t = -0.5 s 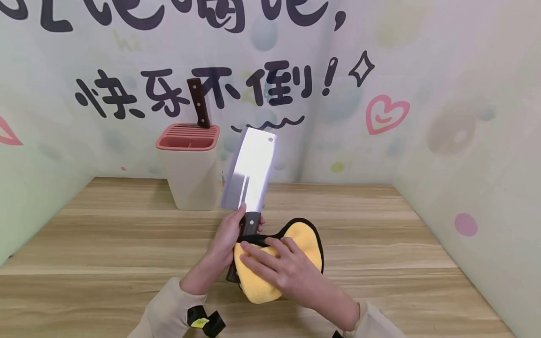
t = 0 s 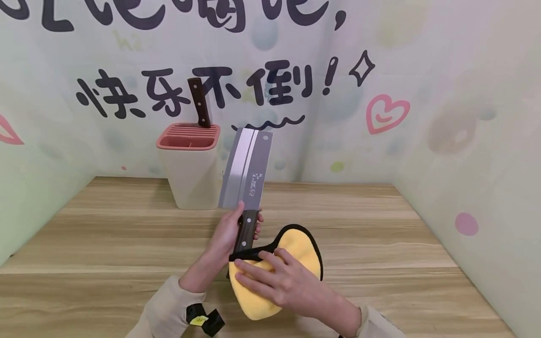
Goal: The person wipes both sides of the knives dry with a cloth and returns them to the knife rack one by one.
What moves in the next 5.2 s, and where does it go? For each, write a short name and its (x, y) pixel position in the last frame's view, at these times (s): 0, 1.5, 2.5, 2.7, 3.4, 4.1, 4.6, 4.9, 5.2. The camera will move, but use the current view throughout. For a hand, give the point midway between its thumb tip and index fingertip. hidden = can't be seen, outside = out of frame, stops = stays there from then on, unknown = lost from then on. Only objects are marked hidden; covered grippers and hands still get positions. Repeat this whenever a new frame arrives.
steel cleaver with dark wooden handle: (246, 191) (259, 200) (262, 204) (262, 205) (259, 213) (254, 218) (254, 219) stops
yellow cloth with black trim: (276, 270) (292, 245) (299, 231) (302, 228) (319, 214) (335, 206) (338, 205) (336, 202) (337, 197)
left hand: (251, 206) (256, 220) (255, 228) (256, 230) (255, 250) (253, 254) stops
right hand: (247, 275) (263, 247) (273, 232) (276, 228) (296, 211) (312, 201) (313, 202) (312, 196) (314, 185)

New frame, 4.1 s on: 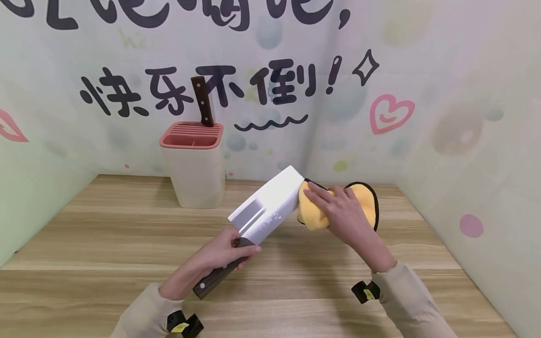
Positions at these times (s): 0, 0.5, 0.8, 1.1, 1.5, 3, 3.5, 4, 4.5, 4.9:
steel cleaver with dark wooden handle: (257, 217) (257, 218) (258, 219) (259, 221) (263, 227) (270, 225) (271, 223) (269, 226) (268, 229) (268, 232)
yellow cloth with black trim: (338, 206) (341, 205) (340, 201) (341, 196) (331, 200) (290, 226) (288, 222) (297, 219) (308, 212) (321, 206)
left hand: (256, 253) (257, 254) (257, 255) (259, 255) (263, 259) (267, 257) (269, 256) (268, 260) stops
right hand: (315, 200) (316, 201) (315, 195) (318, 184) (309, 190) (260, 236) (263, 216) (273, 208) (285, 199) (299, 191)

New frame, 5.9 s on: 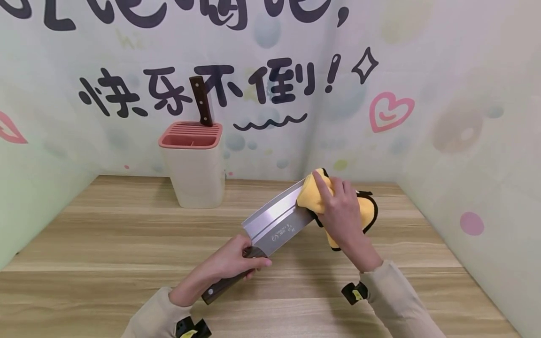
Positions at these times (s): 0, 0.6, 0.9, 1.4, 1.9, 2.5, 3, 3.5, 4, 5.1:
steel cleaver with dark wooden handle: (268, 231) (266, 230) (264, 228) (262, 229) (255, 218) (251, 214) (253, 215) (253, 212) (255, 210) (260, 216)
yellow cloth with black trim: (336, 206) (341, 208) (339, 211) (346, 213) (350, 213) (331, 228) (321, 240) stops
left hand: (267, 263) (265, 261) (263, 261) (261, 261) (256, 252) (252, 246) (256, 246) (257, 242) (260, 240) (270, 243)
right hand: (317, 188) (319, 191) (318, 195) (324, 195) (333, 194) (309, 215) (299, 229) (292, 230) (273, 222) (262, 224)

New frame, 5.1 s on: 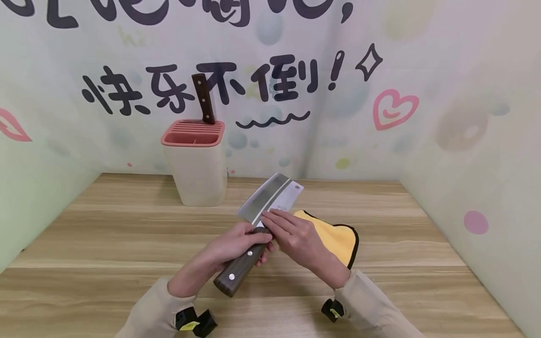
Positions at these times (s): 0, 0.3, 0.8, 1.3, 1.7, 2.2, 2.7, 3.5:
steel cleaver with dark wooden handle: (263, 214) (266, 211) (270, 207) (266, 216) (267, 200) (256, 191) (218, 164) (163, 66)
left hand: (273, 241) (269, 227) (261, 223) (275, 215) (274, 206) (263, 176) (225, 139) (168, 22)
right hand: (265, 222) (269, 218) (274, 215) (273, 213) (270, 208) (260, 192) (250, 173) (219, 152)

